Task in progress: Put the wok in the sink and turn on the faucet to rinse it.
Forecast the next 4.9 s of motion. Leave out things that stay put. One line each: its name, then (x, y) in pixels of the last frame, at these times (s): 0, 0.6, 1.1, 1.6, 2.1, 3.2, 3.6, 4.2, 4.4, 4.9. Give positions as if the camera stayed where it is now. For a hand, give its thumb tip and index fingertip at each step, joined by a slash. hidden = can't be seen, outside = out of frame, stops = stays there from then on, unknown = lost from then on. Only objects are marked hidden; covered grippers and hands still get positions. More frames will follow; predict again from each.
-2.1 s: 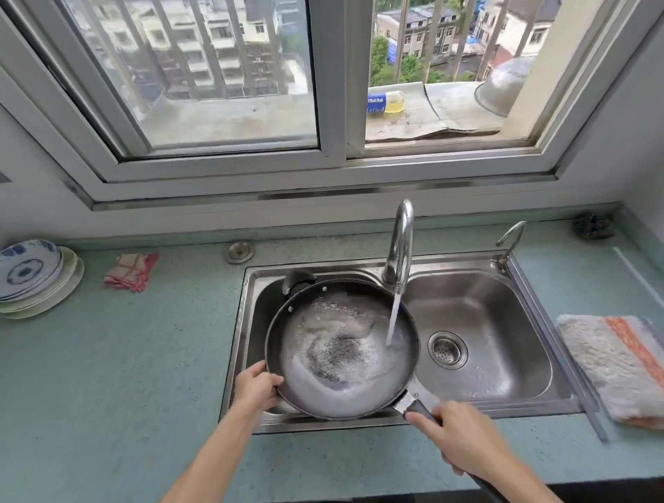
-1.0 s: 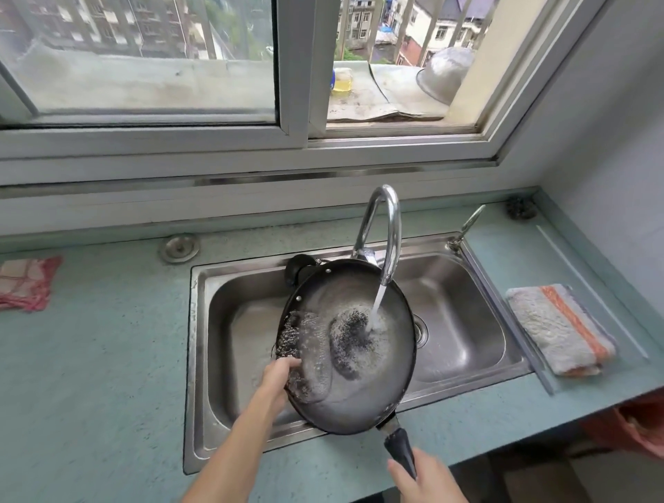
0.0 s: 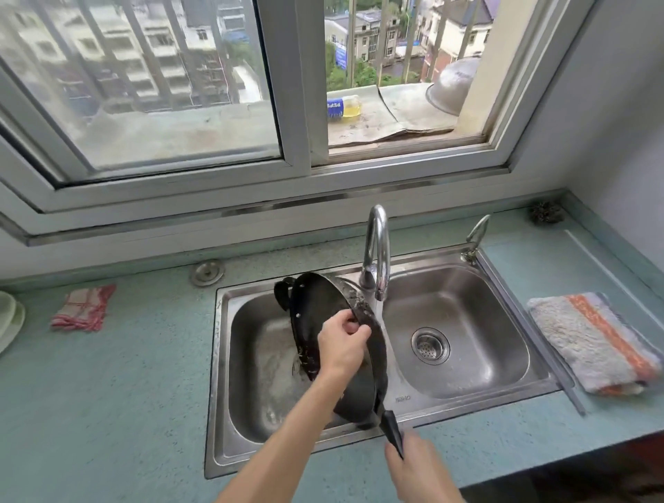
black wok with long handle: (334, 347) (355, 321) (333, 331) (332, 352) (367, 369) (411, 362) (414, 387) (417, 368) (414, 372) (433, 350)
left hand: (368, 331)/(368, 331) (357, 343)/(356, 324) (312, 364)/(320, 365) (309, 415)/(304, 412) (316, 364)/(298, 391) (362, 333)/(335, 343) (363, 355)/(337, 356) (370, 338)/(341, 341) (371, 347)/(337, 344) (396, 329)/(357, 325)
right hand: (387, 439)/(394, 444) (404, 422)/(419, 435) (411, 393)/(423, 398) (409, 394)/(417, 390) (463, 420)/(471, 403) (486, 455)/(499, 440) outside/(507, 495) (497, 465)/(509, 456) (494, 466)/(513, 464) (516, 436)/(532, 436)

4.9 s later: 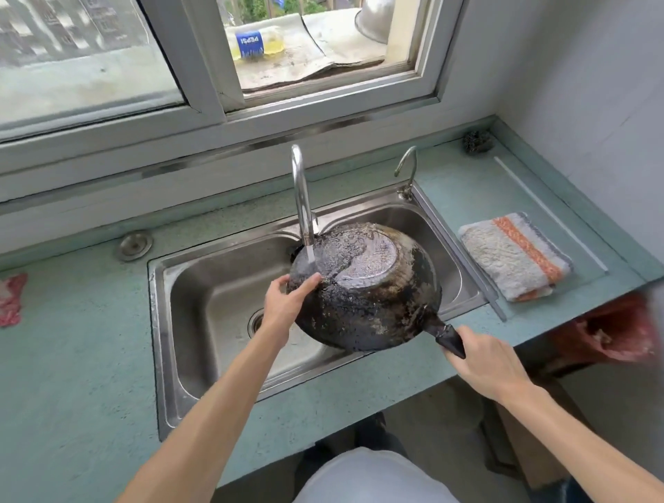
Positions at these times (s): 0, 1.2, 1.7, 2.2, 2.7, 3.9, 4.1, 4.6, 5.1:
black wok with long handle: (365, 285) (340, 303) (271, 303) (279, 298) (291, 284) (308, 327) (328, 317) (354, 311) (292, 313)
left hand: (323, 270)/(294, 275) (259, 322)/(251, 312) (188, 329)/(179, 317) (217, 266)/(215, 262) (251, 235)/(247, 232) (247, 338)/(254, 351) (266, 322)/(269, 332) (286, 300)/(290, 316) (208, 318)/(220, 318)
right hand: (442, 348)/(456, 345) (423, 352)/(432, 347) (362, 335)/(380, 335) (359, 341)/(378, 346) (361, 340)/(374, 348) (406, 353)/(416, 352) (421, 358)/(435, 362) (444, 363)/(465, 379) (390, 353)/(406, 362)

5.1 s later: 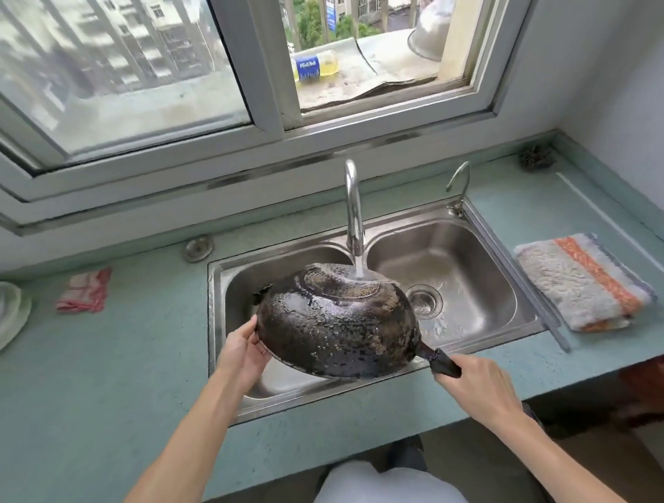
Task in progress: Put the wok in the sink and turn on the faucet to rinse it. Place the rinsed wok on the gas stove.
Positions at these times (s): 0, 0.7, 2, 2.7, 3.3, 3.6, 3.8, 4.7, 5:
black wok with long handle: (337, 320) (256, 287) (287, 286) (263, 274) (228, 319) (130, 444) outside hidden hidden
left hand: (259, 319)/(270, 320) (281, 362)/(279, 376) (292, 344)/(290, 341) (277, 318)/(262, 310) (265, 373)/(266, 378) (218, 500)/outside outside unknown
right hand: (435, 371)/(452, 382) (320, 360)/(337, 369) (371, 273)/(350, 244) (301, 391)/(303, 386) (308, 457)/(325, 439) outside outside unknown

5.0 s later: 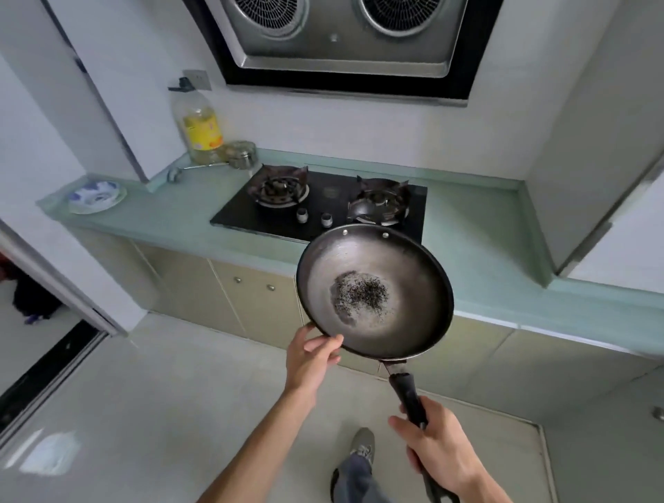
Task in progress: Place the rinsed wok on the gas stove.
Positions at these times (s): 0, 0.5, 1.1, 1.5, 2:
black wok with long handle: (375, 291) (351, 211) (360, 168) (368, 165) (370, 164)
left hand: (341, 337)/(322, 324) (322, 248)/(311, 243) (334, 194)/(330, 191) (345, 189)/(345, 190) (346, 185)/(346, 190)
right hand: (391, 424)/(403, 421) (359, 292)/(367, 291) (345, 227)/(351, 229) (350, 212)/(354, 214) (351, 195)/(355, 209)

